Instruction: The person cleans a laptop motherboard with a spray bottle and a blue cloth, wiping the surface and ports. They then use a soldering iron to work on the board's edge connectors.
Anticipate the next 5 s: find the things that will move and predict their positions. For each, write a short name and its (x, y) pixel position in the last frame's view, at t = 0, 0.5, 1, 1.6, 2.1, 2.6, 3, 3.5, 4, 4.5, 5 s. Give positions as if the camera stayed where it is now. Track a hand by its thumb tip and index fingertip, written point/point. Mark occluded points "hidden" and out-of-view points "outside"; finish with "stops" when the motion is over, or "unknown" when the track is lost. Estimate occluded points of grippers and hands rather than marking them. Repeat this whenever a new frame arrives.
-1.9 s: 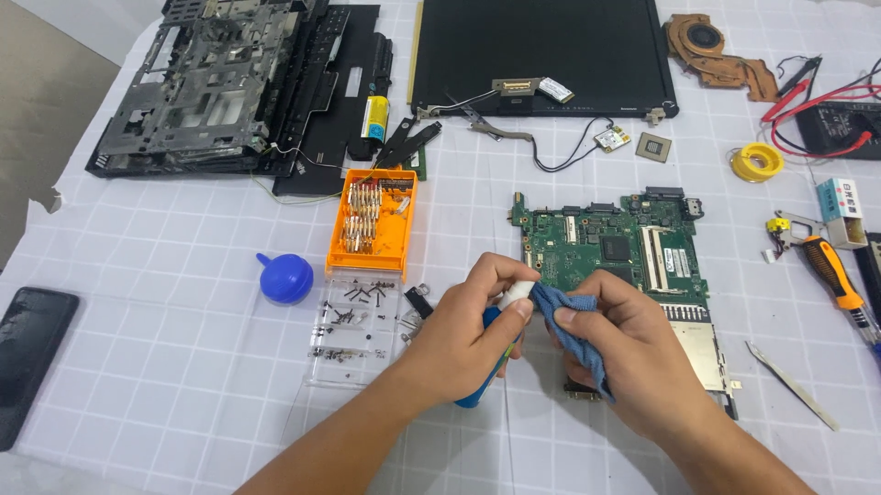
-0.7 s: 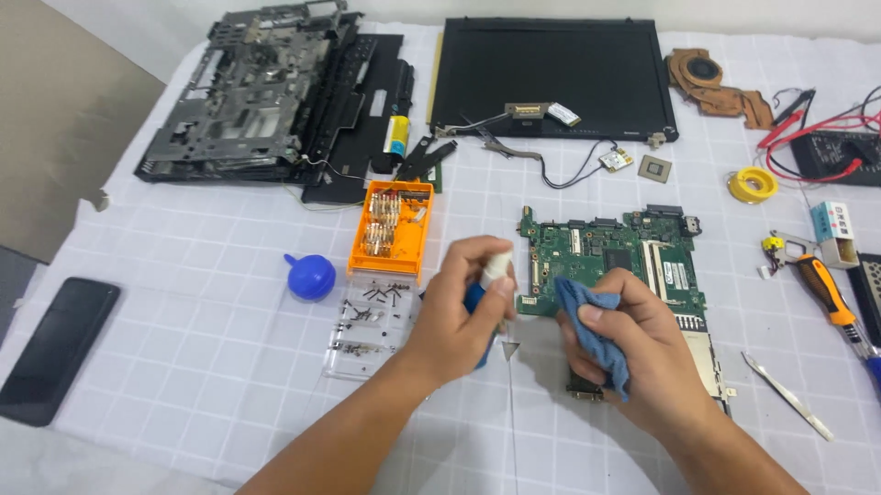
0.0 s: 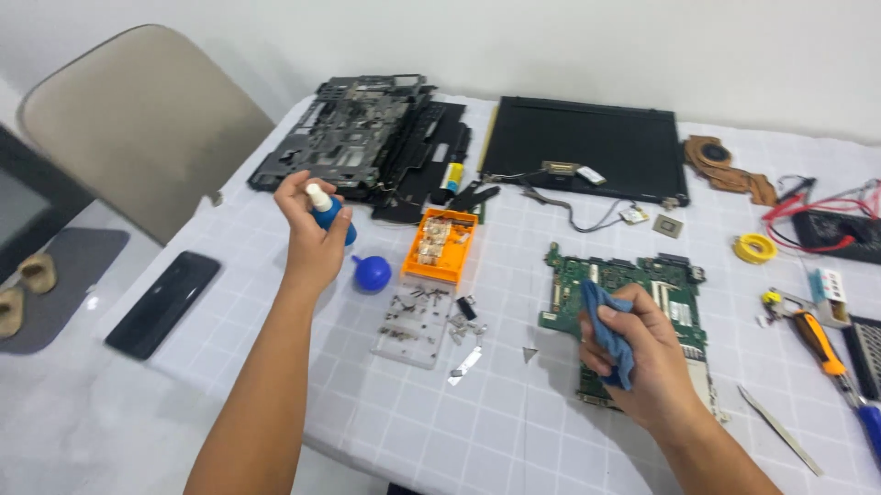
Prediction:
blue spray bottle with white nozzle: (330, 216) (329, 230) (340, 239) (354, 250) stops
blue cloth wrapped around a small brush: (610, 327) (599, 329) (658, 328) outside (693, 467) (682, 446) (681, 440) (706, 476) (694, 454) (691, 453) (704, 494)
green laptop motherboard: (630, 305) (630, 305) (630, 305) (630, 305) (632, 326) (649, 324) (651, 328) (654, 332) (655, 335) stops
left hand: (344, 207)/(311, 177) (339, 233)/(315, 202) (425, 229)/(339, 172) (615, 438)/(626, 384) (615, 407)/(634, 370) (660, 389)/(661, 380) (669, 407)/(669, 389) (671, 419)/(667, 393) (666, 394)/(674, 401) (668, 404)/(662, 409) (668, 403)/(660, 410)
right hand: (600, 310)/(616, 319) (592, 312)/(604, 320) (649, 303)/(665, 309) (779, 493)/outside (690, 474)/(692, 467) (689, 449)/(690, 438) (691, 446)/(689, 432) (691, 443)/(684, 445) (692, 458)/(686, 455) (700, 466)/(694, 456) (696, 459)/(696, 475)

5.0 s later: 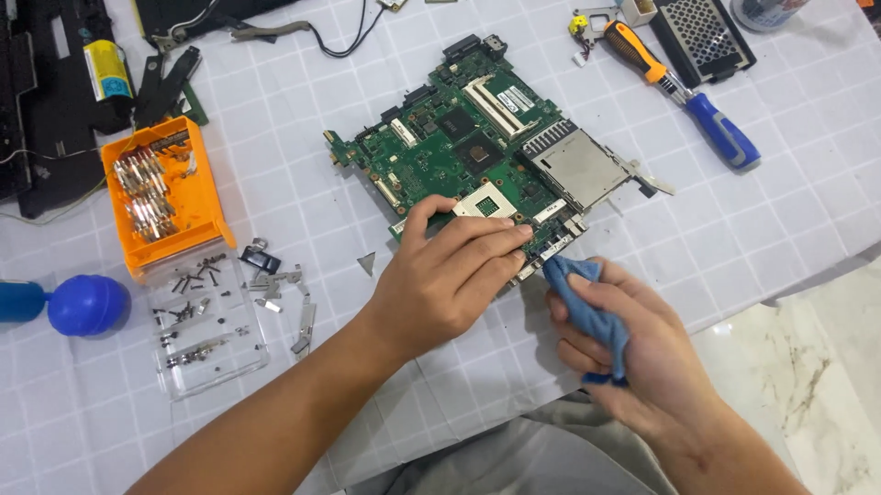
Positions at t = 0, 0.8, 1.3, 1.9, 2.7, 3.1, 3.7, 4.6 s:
blue cloth wrapped around a small brush: (589, 311) (584, 305) (565, 283) (608, 305) (560, 277) (580, 299) (576, 303) (594, 293)
left hand: (517, 250)/(513, 263) (521, 254)/(514, 266) (518, 247)/(511, 266) (507, 242)/(510, 258) (518, 246)/(514, 261) (507, 243)/(506, 259) (506, 242)/(503, 259) (507, 235)/(497, 253)
right hand: (569, 279)/(575, 295) (567, 280)/(568, 289) (573, 280)/(569, 288) (586, 275)/(591, 292) (582, 282)/(566, 273) (563, 270)/(568, 284) (560, 275)/(567, 288) (572, 265)/(576, 279)

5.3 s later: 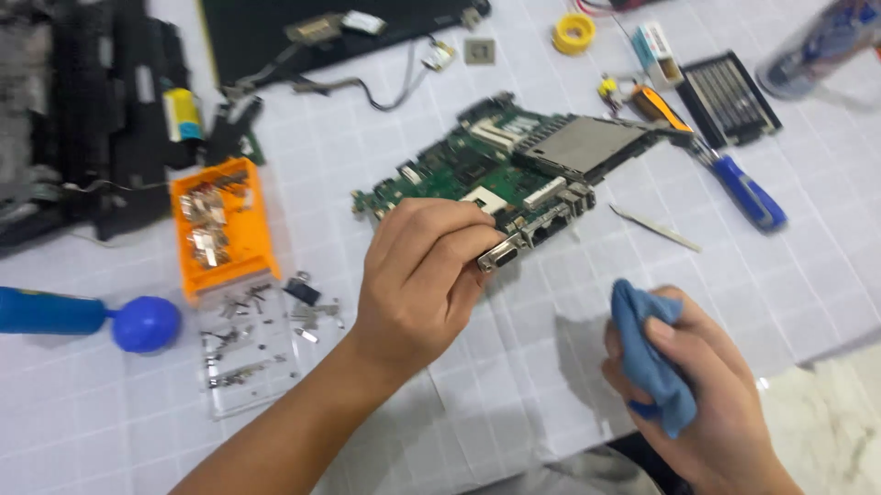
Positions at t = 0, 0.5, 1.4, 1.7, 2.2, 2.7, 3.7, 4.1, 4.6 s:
blue cloth wrapped around a small brush: (650, 355) (619, 341) (578, 307) (561, 293) (594, 270) (613, 274) (654, 281) (655, 258) (556, 262)
green laptop motherboard: (498, 172) (481, 161) (483, 192) (480, 193) (481, 192) (486, 191) (477, 190) (473, 189) (444, 197)
left hand: (470, 233)/(493, 240) (465, 238)/(463, 228) (471, 261)/(492, 279) (478, 260)/(498, 278) (475, 249)/(494, 271) (470, 249)/(495, 267) (464, 239)/(479, 260) (463, 240)/(478, 261) (475, 249)/(486, 268)
right hand: (650, 325)/(638, 332) (616, 339)/(620, 311) (592, 307)/(599, 335) (619, 290)/(632, 313) (652, 264)/(681, 283) (593, 285)/(637, 339) (658, 277)/(644, 243) (660, 254)/(644, 232) (597, 221)/(551, 242)

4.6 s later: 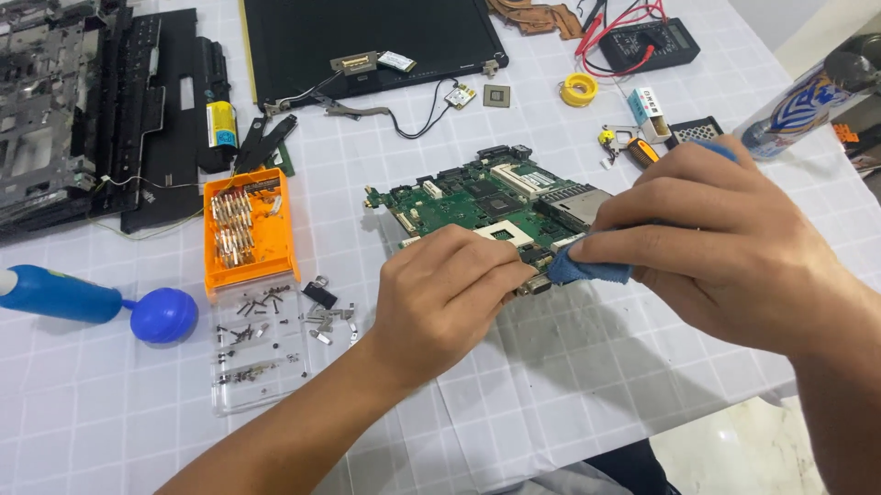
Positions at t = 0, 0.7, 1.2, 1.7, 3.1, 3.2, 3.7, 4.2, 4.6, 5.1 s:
blue cloth wrapped around a small brush: (586, 267) (577, 279) (568, 280) (568, 286) (527, 196) (526, 195) (555, 189) (548, 206) (529, 214) (545, 192)
green laptop motherboard: (496, 206) (507, 208) (503, 209) (511, 209) (518, 132) (517, 128) (523, 82) (517, 84) (522, 85) (515, 81)
left hand: (519, 251)/(527, 268) (518, 254)/(531, 277) (519, 252)/(525, 275) (528, 259)/(531, 274) (462, 186)/(460, 136) (460, 183)/(457, 138) (477, 197)/(465, 128) (468, 191)/(461, 137) (463, 195)/(461, 150) (464, 193)/(456, 151)
right hand: (623, 234)/(583, 250) (623, 238)/(574, 263) (621, 239)/(570, 263) (617, 256)/(575, 264) (543, 170)/(515, 172) (541, 172)/(517, 175) (564, 163)/(539, 158) (551, 177)/(526, 174) (552, 183)/(508, 191) (549, 162)/(520, 176)

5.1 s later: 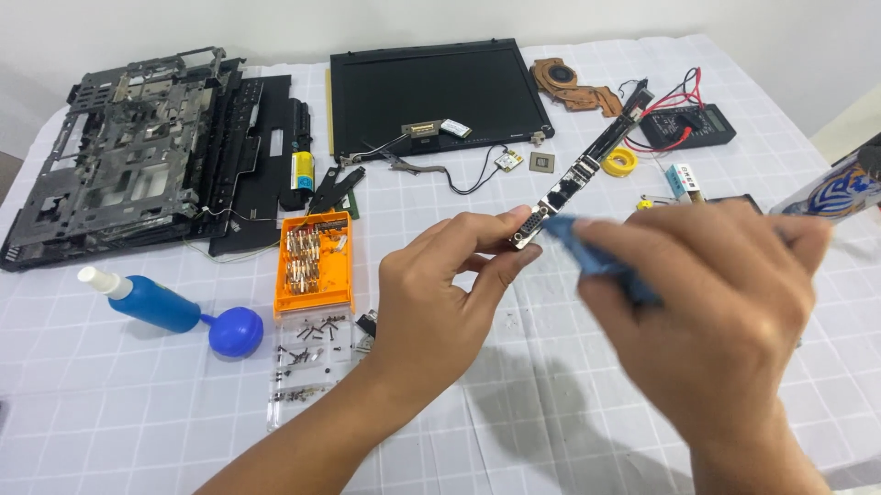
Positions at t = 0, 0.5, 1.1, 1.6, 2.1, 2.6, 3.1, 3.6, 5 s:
blue cloth wrapped around a small brush: (595, 257) (595, 264) (583, 272) (642, 280) (618, 319) stops
green laptop motherboard: (580, 172) (586, 176) (585, 177) (570, 186) (591, 213) (650, 259) (590, 257) (572, 213) (646, 208)
blue-handled soldering iron: hidden hidden hidden hidden outside outside outside outside (831, 179)
left hand: (529, 254)/(528, 220) (537, 259)/(533, 227) (526, 254)/(518, 237) (517, 238)/(508, 193) (534, 251)/(518, 220) (607, 311)/(600, 272) (546, 319)/(542, 272) (532, 230)/(508, 189) (662, 269)/(623, 207)
right hand: (603, 235)/(579, 245) (621, 245)/(591, 247) (599, 254)/(577, 251) (647, 295)/(641, 268) outside outside outside outside (835, 173)/(851, 170)

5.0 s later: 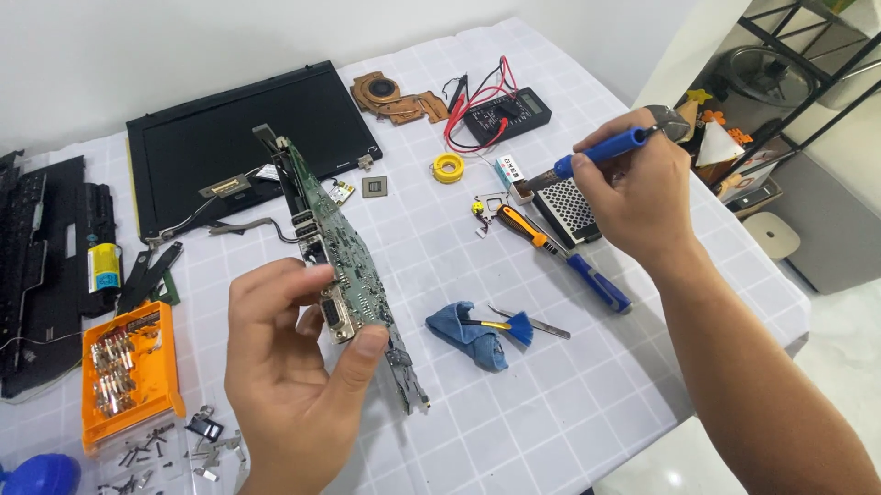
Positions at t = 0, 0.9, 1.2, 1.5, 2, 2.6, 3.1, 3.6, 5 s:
green laptop motherboard: (344, 268) (299, 308) (276, 334) (267, 357) (258, 365) (274, 348) (213, 320) (198, 323) (211, 334)
blue-handled soldering iron: (578, 162) (678, 193) (691, 264) (673, 306) (602, 394) (566, 367) (525, 328) (492, 304) (482, 309)
left hand: (376, 329)/(319, 274) (215, 305)/(244, 261) (167, 325)/(209, 292) (159, 373)/(182, 326) (282, 443)/(208, 397) (344, 409)/(300, 376) (293, 384)/(235, 344) (304, 381)/(262, 348) (312, 382)/(255, 349)
right hand: (580, 156)/(589, 150) (700, 197)/(730, 191) (753, 272)/(759, 266) (741, 315)/(743, 313) (662, 393)/(663, 390) (612, 362)/(616, 361) (568, 315)/(569, 315) (528, 288)/(536, 283) (518, 292)/(525, 288)

